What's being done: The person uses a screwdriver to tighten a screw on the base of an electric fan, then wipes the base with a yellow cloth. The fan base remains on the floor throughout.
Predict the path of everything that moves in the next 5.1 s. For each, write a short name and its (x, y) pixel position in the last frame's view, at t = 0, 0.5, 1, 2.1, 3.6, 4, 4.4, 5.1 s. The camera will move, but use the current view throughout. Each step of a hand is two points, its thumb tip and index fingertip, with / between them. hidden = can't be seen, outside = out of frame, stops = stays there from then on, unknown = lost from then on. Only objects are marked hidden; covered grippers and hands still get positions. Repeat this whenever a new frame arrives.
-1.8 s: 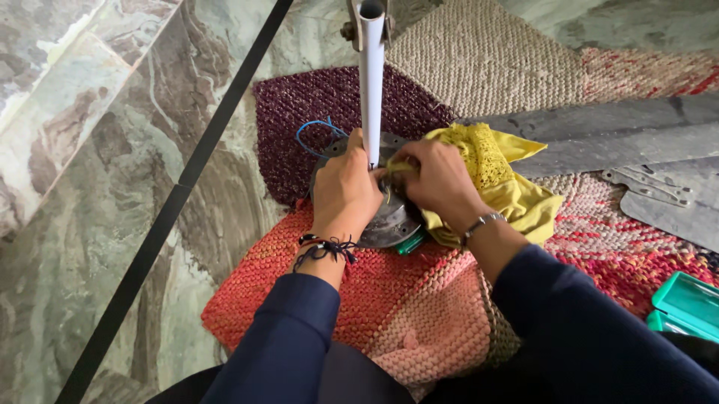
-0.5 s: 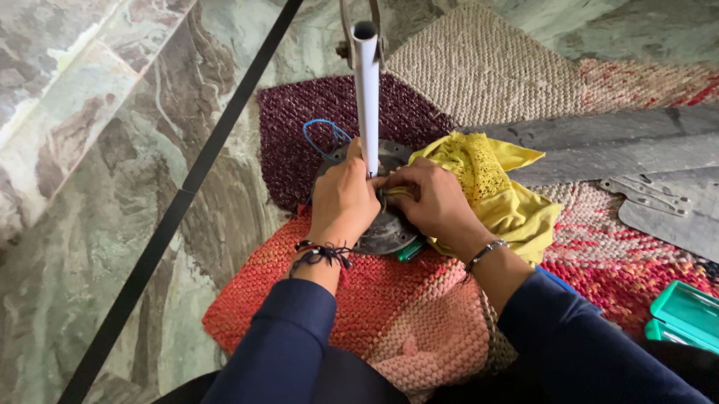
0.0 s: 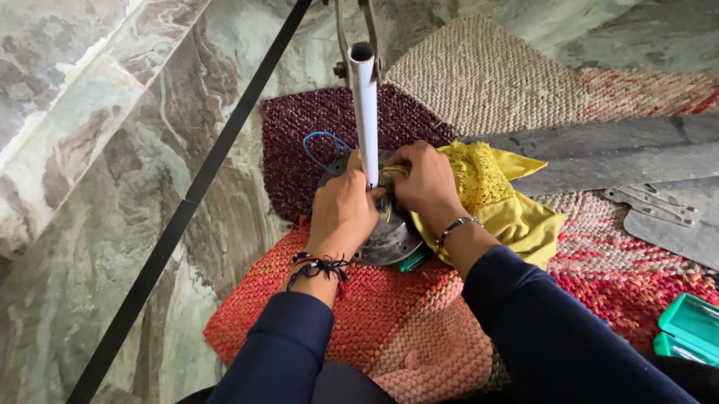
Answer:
yellow cloth: (494, 202) (488, 203) (490, 199) (485, 196) (474, 176) (471, 178) stops
right hand: (392, 172)/(392, 163) (397, 205)/(396, 191) (388, 177)/(385, 164) (399, 186)/(396, 174) (411, 166)/(380, 154) (438, 192)/(413, 183) (385, 170)/(372, 168) (416, 173)/(391, 160)

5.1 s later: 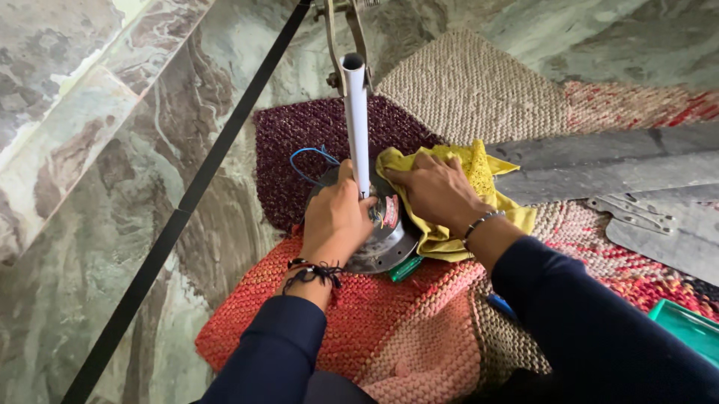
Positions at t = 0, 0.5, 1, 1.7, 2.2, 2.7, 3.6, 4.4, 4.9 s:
yellow cloth: (461, 191) (467, 200) (462, 214) (457, 222) (454, 217) (451, 222) (452, 216) (454, 218) (448, 217)
left hand: (368, 202)/(350, 172) (364, 201)/(363, 178) (365, 192)/(357, 168) (356, 192)/(356, 174) (354, 193)/(353, 164) (360, 204)/(349, 146) (360, 205)/(362, 176) (358, 202)/(359, 173) (359, 207)/(359, 166)
right hand: (409, 187)/(385, 174) (430, 231)/(410, 219) (380, 260)/(378, 266) (379, 212)/(378, 202) (380, 179)/(371, 171) (378, 206)/(374, 178) (382, 203)/(372, 175) (399, 241)/(381, 208) (395, 194)/(368, 171)

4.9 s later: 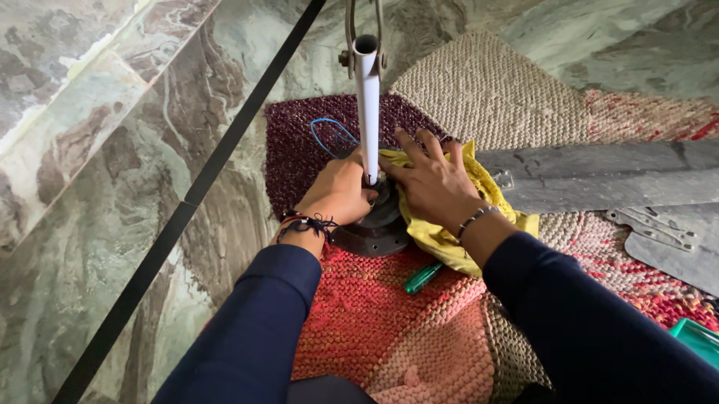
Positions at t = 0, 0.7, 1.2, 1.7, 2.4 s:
yellow cloth: (461, 213) (473, 212) (469, 221) (471, 218) (452, 225)
left hand: (370, 198)/(373, 156) (372, 194)/(371, 159) (371, 190)/(371, 157) (378, 195)/(369, 151) (368, 208)/(371, 176)
right hand: (408, 187)/(381, 162) (430, 204)/(417, 168) (439, 240)/(416, 225) (438, 228)/(418, 208) (415, 171)/(389, 159)

